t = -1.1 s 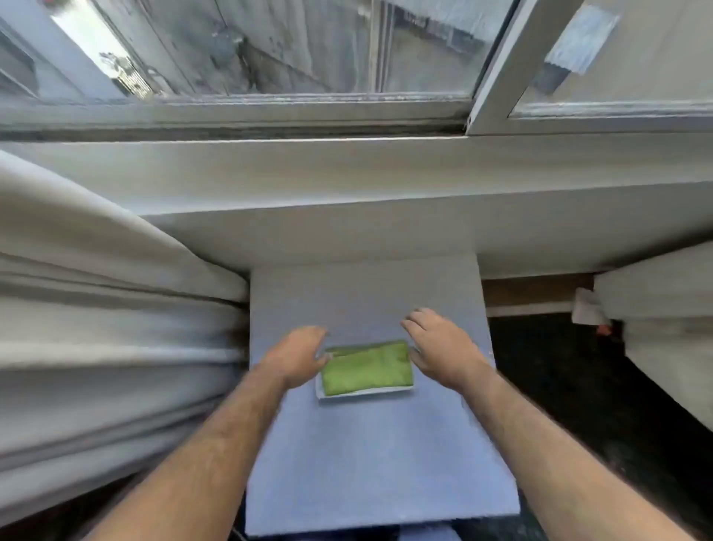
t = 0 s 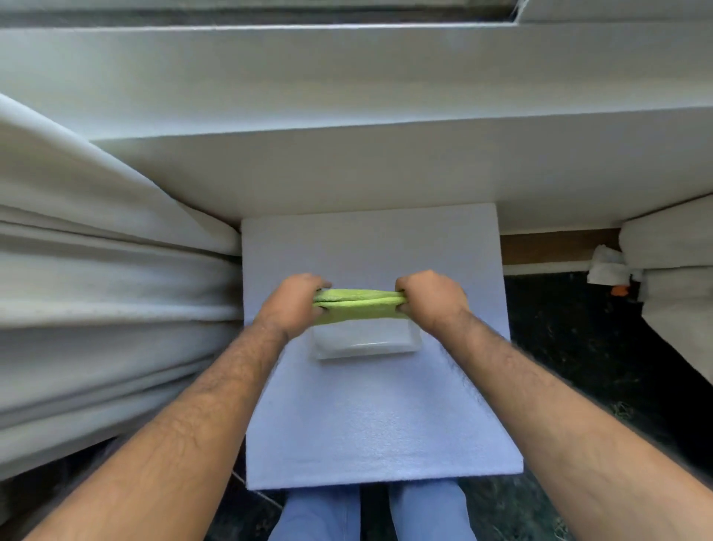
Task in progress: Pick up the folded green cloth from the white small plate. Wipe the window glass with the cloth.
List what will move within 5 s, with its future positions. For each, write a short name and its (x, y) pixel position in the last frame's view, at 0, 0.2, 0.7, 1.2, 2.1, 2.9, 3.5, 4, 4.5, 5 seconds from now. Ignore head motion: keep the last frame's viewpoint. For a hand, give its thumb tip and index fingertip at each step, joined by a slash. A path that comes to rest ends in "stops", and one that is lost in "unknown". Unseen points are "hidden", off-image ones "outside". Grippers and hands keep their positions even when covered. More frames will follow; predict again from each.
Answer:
folded green cloth: (359, 303) (344, 256) hidden hidden hidden hidden hidden hidden hidden hidden
left hand: (324, 309)/(327, 289) (302, 270)/(296, 255) unknown
right hand: (404, 303)/(401, 296) (400, 256)/(405, 246) unknown

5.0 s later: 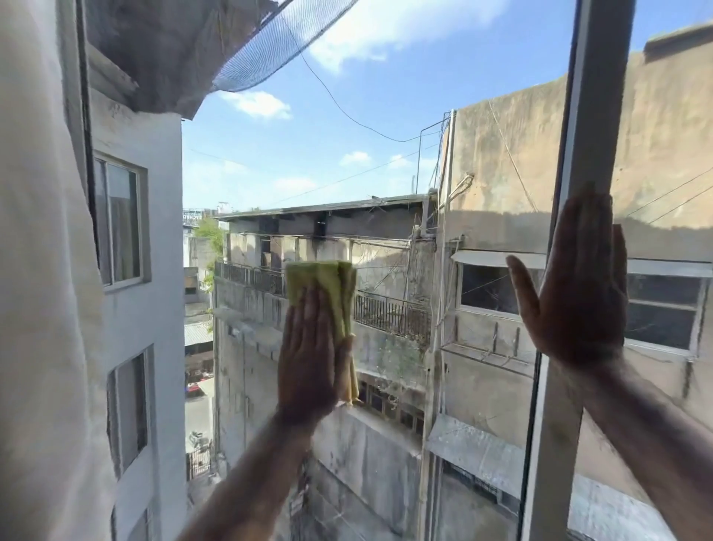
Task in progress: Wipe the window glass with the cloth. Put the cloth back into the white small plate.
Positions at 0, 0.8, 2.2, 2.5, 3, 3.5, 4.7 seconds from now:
folded green cloth: (321, 329) (307, 214) (401, 251) (419, 290) (420, 293) (411, 277) outside
left hand: (342, 331)/(319, 293) (332, 207)/(291, 184) (436, 255)/(400, 212) (412, 267)/(415, 240) (399, 240)/(411, 220) (359, 267)/(339, 257) outside
right hand: (521, 253)/(590, 199) (520, 253)/(589, 200) (519, 251)/(589, 200) (521, 250)/(590, 199) (521, 251)/(589, 198) (468, 303)/(475, 297) outside

